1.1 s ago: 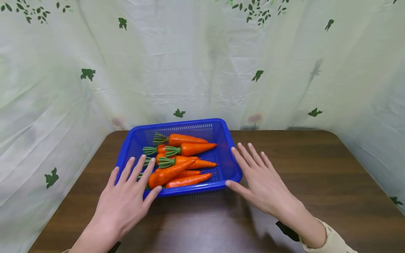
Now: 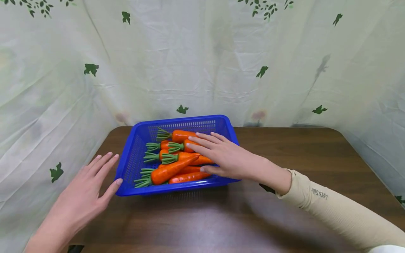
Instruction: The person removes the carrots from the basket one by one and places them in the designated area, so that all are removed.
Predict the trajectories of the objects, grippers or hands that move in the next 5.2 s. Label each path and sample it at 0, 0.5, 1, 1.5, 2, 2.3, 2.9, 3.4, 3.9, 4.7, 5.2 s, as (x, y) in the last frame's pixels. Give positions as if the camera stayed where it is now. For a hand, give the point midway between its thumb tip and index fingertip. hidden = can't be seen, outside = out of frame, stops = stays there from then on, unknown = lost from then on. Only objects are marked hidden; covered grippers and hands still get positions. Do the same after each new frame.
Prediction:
orange carrot with green top: (171, 170) (171, 170) (171, 170) (164, 171) (165, 171) (166, 171) (172, 163) (176, 149) (183, 133) (208, 120) (223, 119)
right hand: (188, 158) (175, 159) (162, 160) (158, 169) (157, 173) (157, 173) (160, 162) (162, 150) (168, 134) (193, 114) (212, 110)

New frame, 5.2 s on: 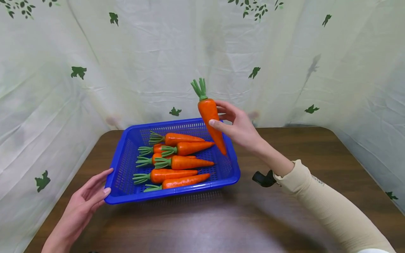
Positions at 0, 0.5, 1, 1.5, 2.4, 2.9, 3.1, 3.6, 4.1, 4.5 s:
orange carrot with green top: (213, 124) (227, 128) (238, 135) (244, 146) (246, 159) (245, 162) (245, 163) (246, 164) (246, 163) (247, 168)
right hand: (205, 112) (221, 116) (234, 123) (239, 134) (240, 148) (238, 152) (238, 153) (240, 155) (244, 152) (247, 145)

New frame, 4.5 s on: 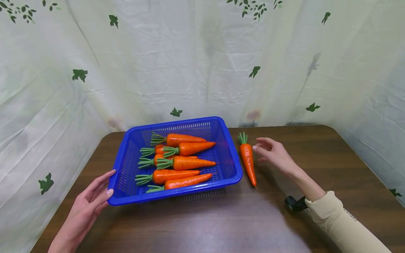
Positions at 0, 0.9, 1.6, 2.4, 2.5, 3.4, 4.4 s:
right hand: (248, 144) (231, 138) (211, 144) (190, 157) (188, 160) (179, 161) (179, 163)

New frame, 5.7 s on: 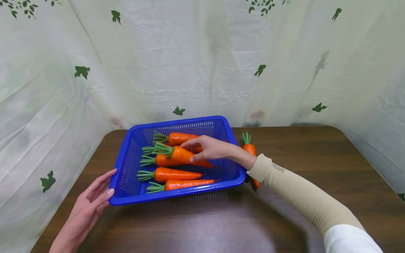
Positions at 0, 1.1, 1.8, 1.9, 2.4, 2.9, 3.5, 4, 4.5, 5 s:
orange carrot with green top: (190, 157) (191, 144) (205, 135) (207, 134) (226, 134) (242, 140) (256, 147) (264, 155) (266, 163) (265, 166)
right hand: (179, 155) (184, 139) (201, 128) (204, 125) (224, 124) (239, 130) (252, 137) (259, 145) (261, 152) (259, 156)

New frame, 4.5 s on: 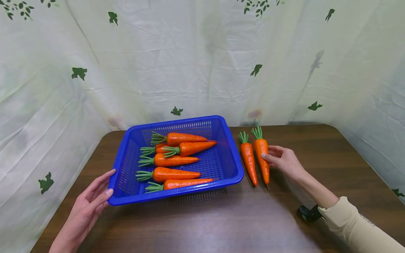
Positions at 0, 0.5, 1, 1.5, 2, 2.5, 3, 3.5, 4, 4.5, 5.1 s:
orange carrot with green top: (263, 160) (261, 162) (261, 164) (261, 174) stops
right hand: (258, 151) (256, 155) (258, 156) (258, 147) (241, 146) (222, 147) (202, 149) (193, 146) (186, 146) (183, 147) (185, 156)

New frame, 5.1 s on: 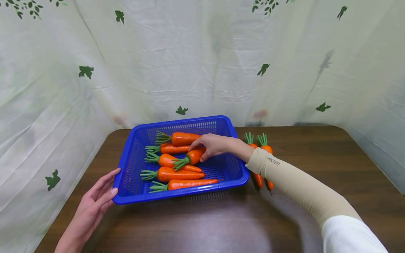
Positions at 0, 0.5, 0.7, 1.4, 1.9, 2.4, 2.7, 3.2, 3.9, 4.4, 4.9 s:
orange carrot with green top: (198, 153) (196, 154) (195, 152) (195, 146) (195, 147) (199, 145) (201, 144) (208, 139) (225, 134) (241, 134) (255, 139)
right hand: (189, 156) (187, 156) (185, 155) (183, 146) (183, 145) (187, 140) (190, 137) (200, 129) (219, 121) (236, 121) (250, 127)

